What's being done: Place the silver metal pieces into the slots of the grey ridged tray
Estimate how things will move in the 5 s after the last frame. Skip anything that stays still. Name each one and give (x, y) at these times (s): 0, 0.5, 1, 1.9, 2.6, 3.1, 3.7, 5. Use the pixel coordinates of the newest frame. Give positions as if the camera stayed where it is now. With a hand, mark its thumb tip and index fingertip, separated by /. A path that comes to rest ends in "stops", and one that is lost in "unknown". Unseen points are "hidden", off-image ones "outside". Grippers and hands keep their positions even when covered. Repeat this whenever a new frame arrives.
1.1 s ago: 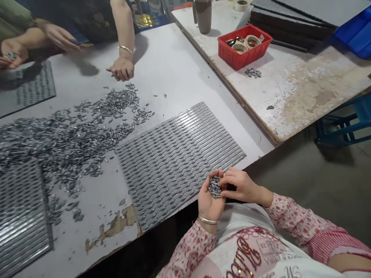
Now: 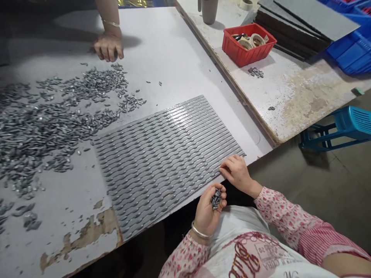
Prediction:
handful of silver metal pieces: (216, 199) (218, 195) (214, 191) (221, 198) (220, 191) (223, 195) (224, 197) (222, 187)
silver metal piece: hidden hidden (223, 182) (226, 164) hidden hidden hidden hidden
silver metal piece: hidden hidden hidden hidden (229, 181) (236, 156) (231, 159) hidden
left hand: (217, 187)/(220, 187) (217, 184)/(219, 175) (223, 182)/(224, 186) (225, 186)/(225, 184) (227, 182)/(226, 184) (226, 183)/(226, 182) (227, 185)/(227, 184) (230, 182)/(227, 181)
right hand: (220, 168)/(223, 169) (220, 183)/(218, 182) (226, 183)/(226, 184) (224, 164)/(232, 165) (231, 180)/(232, 183) (237, 156)/(239, 159) (233, 160)/(234, 161) (236, 175)/(236, 173)

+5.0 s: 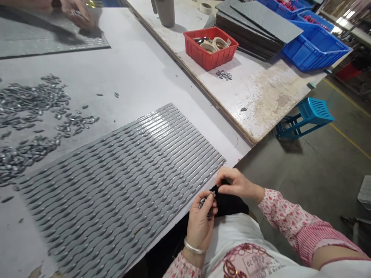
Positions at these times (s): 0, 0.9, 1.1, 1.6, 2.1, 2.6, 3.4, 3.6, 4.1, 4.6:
handful of silver metal pieces: (205, 205) (211, 209) (206, 207) (202, 215) (199, 212) (201, 212) (202, 214) (204, 215) (203, 212) (203, 212)
silver metal piece: (217, 188) (223, 161) hidden hidden hidden hidden hidden hidden hidden hidden
silver metal piece: hidden hidden (212, 195) (200, 181) hidden hidden hidden hidden hidden hidden
silver metal piece: hidden hidden hidden hidden hidden hidden (206, 194) (211, 171) (207, 170) hidden
left hand: (212, 196)/(210, 195) (214, 197)/(213, 195) (211, 196)/(209, 194) (200, 200)/(202, 197) (192, 199)/(199, 190) (193, 199)/(200, 190) (199, 199)/(205, 194) (203, 200)/(206, 198) (201, 200)/(205, 193) (199, 198)/(203, 189)
right hand: (218, 187)/(218, 185) (223, 161)/(224, 161) (216, 194)/(213, 190) (199, 181)/(205, 181) (199, 190)/(200, 189) (203, 199)/(199, 200) (210, 189)/(209, 190) (211, 171)/(213, 173) (208, 170)/(211, 169) (205, 200)/(207, 200)

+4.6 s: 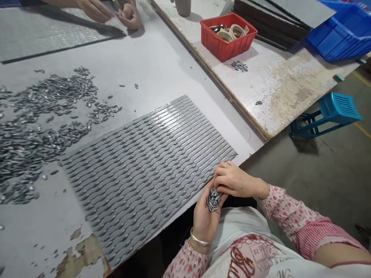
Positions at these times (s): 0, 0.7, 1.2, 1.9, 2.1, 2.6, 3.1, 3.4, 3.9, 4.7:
silver metal piece: hidden hidden hidden hidden hidden hidden hidden (220, 184) (207, 167) hidden
left hand: (210, 187)/(214, 179) (219, 188)/(220, 190) (218, 189)/(219, 187) (219, 189)/(218, 188) (218, 186)/(217, 186) (219, 188)/(219, 182) (221, 188)/(220, 186) (218, 185)/(218, 188) (219, 190)/(218, 189) (211, 188)/(211, 177)
right hand: (216, 189)/(217, 189) (227, 155)/(228, 157) (226, 153)/(224, 155) (224, 155)/(228, 156) (223, 170)/(226, 168) (233, 153)/(231, 153) (230, 151)/(232, 152) (223, 186)/(223, 184) (207, 167)/(211, 167) (213, 192)/(211, 188)

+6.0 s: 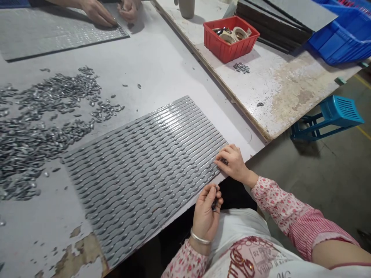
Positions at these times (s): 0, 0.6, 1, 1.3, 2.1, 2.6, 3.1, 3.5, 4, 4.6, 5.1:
silver metal piece: hidden hidden hidden hidden hidden hidden (212, 183) (205, 162) hidden hidden hidden
silver metal piece: hidden hidden hidden hidden hidden hidden hidden hidden hidden (210, 169) (211, 155)
left hand: (214, 187)/(214, 187) (215, 187)/(217, 184) (217, 188)/(218, 184) (219, 188)/(218, 187) (216, 187)/(218, 185) (204, 184)/(214, 175) (211, 186)/(213, 184) (214, 189)/(213, 188) (210, 187)/(209, 188) (208, 185)/(212, 181) (215, 188)/(214, 186)
right hand: (215, 163)/(218, 162) (227, 152)/(224, 154) (220, 155)/(224, 157) (220, 163)/(223, 162) (230, 147)/(233, 148) (216, 187)/(217, 185) (215, 182)/(213, 180) (206, 162)/(207, 164) (209, 181)/(211, 178) (212, 167)/(211, 167) (212, 157)/(214, 158)

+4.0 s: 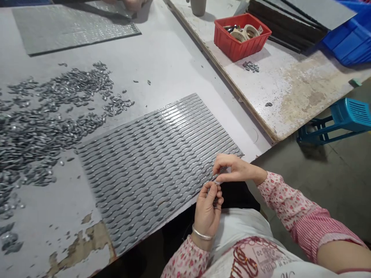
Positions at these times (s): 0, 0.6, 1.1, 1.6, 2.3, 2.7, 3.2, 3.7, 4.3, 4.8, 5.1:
silver metal piece: hidden (215, 167) (216, 154) hidden hidden hidden hidden hidden hidden hidden hidden
silver metal piece: hidden hidden hidden (221, 170) (222, 160) hidden hidden hidden hidden hidden hidden
silver metal piece: hidden hidden hidden hidden hidden hidden (229, 151) (231, 143) hidden hidden hidden
left hand: (215, 185)/(214, 186) (213, 183)/(216, 179) (220, 186)/(219, 184) (217, 182)/(219, 179) (212, 181)/(220, 174) (214, 182)/(220, 178) (218, 184)/(220, 180) (220, 184)/(219, 183) (215, 185)/(215, 179) (210, 185)/(215, 179) (201, 182)/(211, 172)
right hand: (214, 179)/(216, 176) (218, 165)/(217, 166) (217, 155)/(219, 156) (224, 166)/(222, 167) (223, 161)/(223, 162) (221, 180)/(221, 181) (231, 152)/(226, 153) (233, 144)/(234, 145) (213, 159)/(213, 162) (206, 158)/(209, 158) (208, 175)/(209, 173)

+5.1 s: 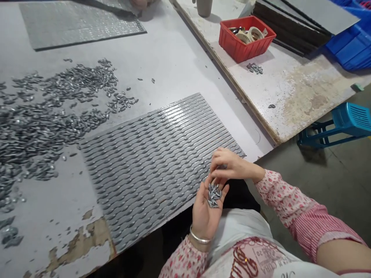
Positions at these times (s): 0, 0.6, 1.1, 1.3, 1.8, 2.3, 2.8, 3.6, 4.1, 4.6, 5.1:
handful of silver metal pieces: (214, 194) (216, 197) (217, 197) (217, 200) (216, 195) (217, 196) (218, 201) (216, 195) (219, 200) (215, 196) (211, 199)
silver metal piece: hidden hidden hidden hidden hidden (221, 175) (225, 147) hidden hidden hidden hidden
silver metal piece: hidden hidden hidden hidden hidden hidden hidden (224, 161) (230, 142) hidden hidden
silver metal piece: hidden hidden hidden hidden hidden hidden hidden hidden hidden (220, 176) (208, 153)
left hand: (204, 181)/(213, 171) (206, 181)/(216, 173) (216, 184)/(219, 181) (219, 185)/(221, 181) (205, 180)/(217, 172) (214, 182)/(217, 179) (220, 184)/(219, 184) (215, 182)/(217, 176) (222, 185)/(221, 182) (217, 182)/(214, 181) (211, 182)/(214, 184)
right hand: (210, 174)/(211, 172) (215, 192)/(216, 188) (220, 151)/(220, 152) (216, 152)/(218, 153) (217, 185)/(215, 182) (222, 174)/(221, 175) (225, 147)/(227, 149) (228, 158)/(226, 160) (230, 143)/(232, 143) (222, 173)/(221, 170) (210, 153)/(210, 154)

